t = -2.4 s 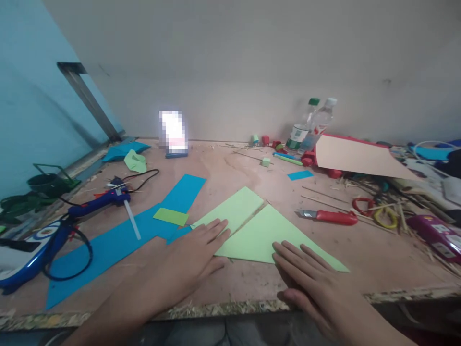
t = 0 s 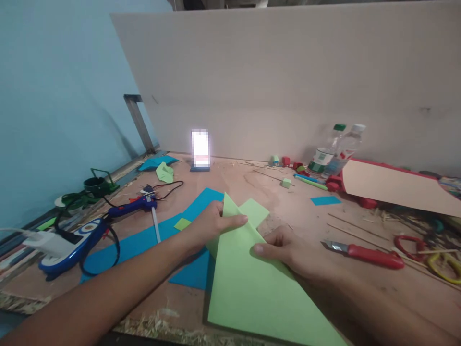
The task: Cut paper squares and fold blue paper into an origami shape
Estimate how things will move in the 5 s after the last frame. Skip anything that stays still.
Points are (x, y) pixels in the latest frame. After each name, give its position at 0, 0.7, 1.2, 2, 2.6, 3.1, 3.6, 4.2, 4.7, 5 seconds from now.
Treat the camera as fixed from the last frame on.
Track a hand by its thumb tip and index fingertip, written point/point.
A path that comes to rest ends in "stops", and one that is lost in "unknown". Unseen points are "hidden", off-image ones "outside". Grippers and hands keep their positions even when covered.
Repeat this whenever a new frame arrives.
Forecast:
light green paper square: (249, 284) (243, 250) (238, 216) (248, 206) (255, 212) (254, 217) (259, 216) (269, 263) (259, 252) (262, 253)
left hand: (256, 220)/(243, 227) (205, 171)/(203, 182) (230, 192)/(227, 198) (229, 189)/(227, 197) (234, 202)/(232, 196) (220, 192)/(222, 192) (228, 199)/(225, 187) (243, 175)/(244, 167) (247, 206)/(245, 217) (242, 196)/(244, 212)
right hand: (250, 253)/(262, 268) (254, 234)/(264, 259) (261, 222)/(265, 235) (272, 206)/(268, 212) (271, 213)/(268, 210) (274, 204)/(272, 206) (293, 214)/(285, 200) (259, 218)/(248, 222) (254, 220)/(248, 228) (255, 222)/(256, 232)

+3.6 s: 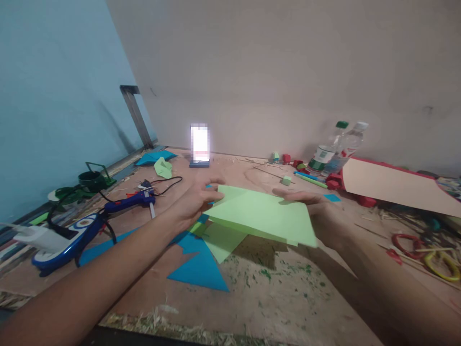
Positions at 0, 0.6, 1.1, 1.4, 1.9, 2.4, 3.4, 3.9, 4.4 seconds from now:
light green paper square: (261, 213) (273, 261) (261, 249) (265, 250) (263, 249) (262, 250) (250, 229) (241, 222) (235, 208)
left hand: (229, 195)/(225, 183) (247, 171)/(247, 163) (250, 202)/(246, 214) (244, 192)/(246, 208) (239, 192)/(245, 208) (240, 191)/(247, 208) (238, 197)/(243, 197) (230, 191)/(235, 193) (222, 183)/(226, 182)
right hand: (295, 211)/(288, 197) (263, 215)/(251, 218) (256, 217)/(249, 224) (258, 219)/(258, 229) (257, 220)/(262, 238) (257, 223)/(259, 240) (257, 214)/(252, 226) (255, 217)/(256, 241) (251, 224)/(254, 249)

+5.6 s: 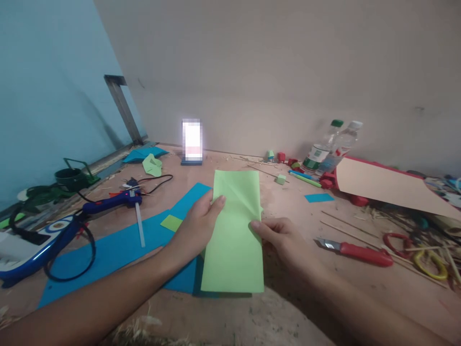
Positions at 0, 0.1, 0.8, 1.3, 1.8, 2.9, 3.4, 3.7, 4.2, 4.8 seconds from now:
light green paper square: (235, 231) (236, 231) (239, 239) (243, 246) (245, 251) (237, 239) (236, 230) (234, 223) (229, 210) (222, 201)
left hand: (230, 193)/(232, 196) (231, 195)/(233, 197) (237, 202)/(240, 203) (243, 207)/(246, 207) (247, 212)/(254, 210) (237, 202)/(239, 201) (232, 195)/(231, 202) (227, 188)/(230, 191) (220, 183)/(223, 182) (206, 175)/(209, 172)

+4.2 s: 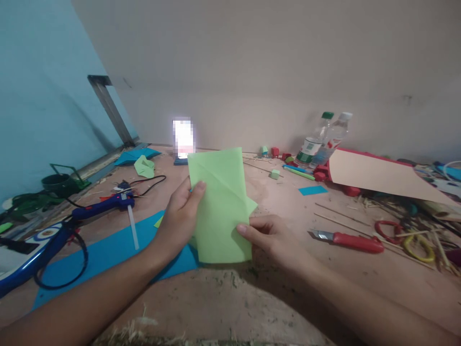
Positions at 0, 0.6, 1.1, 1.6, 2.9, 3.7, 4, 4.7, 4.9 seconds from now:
light green paper square: (220, 207) (212, 198) (209, 195) (221, 189) (239, 201) (239, 199) (240, 203) (235, 214) (235, 212)
left hand: (209, 180)/(214, 179) (195, 173)/(200, 169) (192, 169)/(195, 166) (212, 182)/(210, 192) (223, 199)/(226, 195) (218, 191)/(216, 182) (217, 195)/(215, 182) (208, 188)/(208, 187) (211, 191)/(206, 176)
right hand: (234, 223)/(244, 247) (233, 224)/(248, 249) (235, 224)/(239, 242) (248, 211)/(245, 196) (251, 206)/(248, 202) (257, 200)/(254, 198) (260, 202)/(256, 199) (262, 207)/(252, 196) (287, 219)/(261, 192)

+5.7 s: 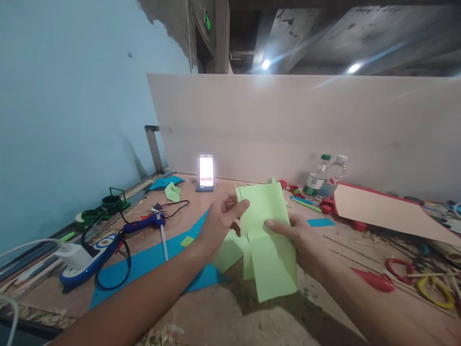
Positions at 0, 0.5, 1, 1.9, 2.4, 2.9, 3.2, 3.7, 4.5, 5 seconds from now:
light green paper square: (268, 240) (257, 250) (257, 262) (253, 260) (265, 237) (256, 231) (253, 229) (249, 227) (241, 217) (239, 217)
left hand: (252, 197)/(248, 196) (252, 214)/(252, 222) (250, 211)/(249, 219) (245, 209)/(245, 220) (256, 223)/(260, 227) unknown
right hand: (263, 222)/(258, 222) (255, 238)/(251, 246) (251, 246)/(251, 256) (246, 255)/(245, 261) (258, 235)/(258, 242) (261, 233)/(257, 242) (264, 230)/(261, 248) (260, 231)/(261, 253) (253, 238)/(262, 261) (252, 241)/(261, 262)

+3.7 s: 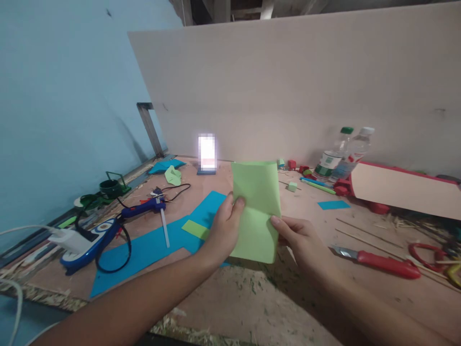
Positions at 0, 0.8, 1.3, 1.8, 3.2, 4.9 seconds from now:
light green paper square: (255, 211) (246, 201) (243, 200) (258, 225) (266, 239) (266, 240)
left hand: (245, 196)/(250, 196) (235, 189)/(239, 188) (231, 188)/(235, 190) (254, 202)/(258, 204) (260, 213)/(263, 221) (263, 214)/(265, 225)
right hand: (268, 216)/(269, 239) (260, 224)/(270, 248) (258, 227)/(268, 249) (270, 213)/(266, 232) (287, 200)/(288, 208) (298, 190)/(287, 199)

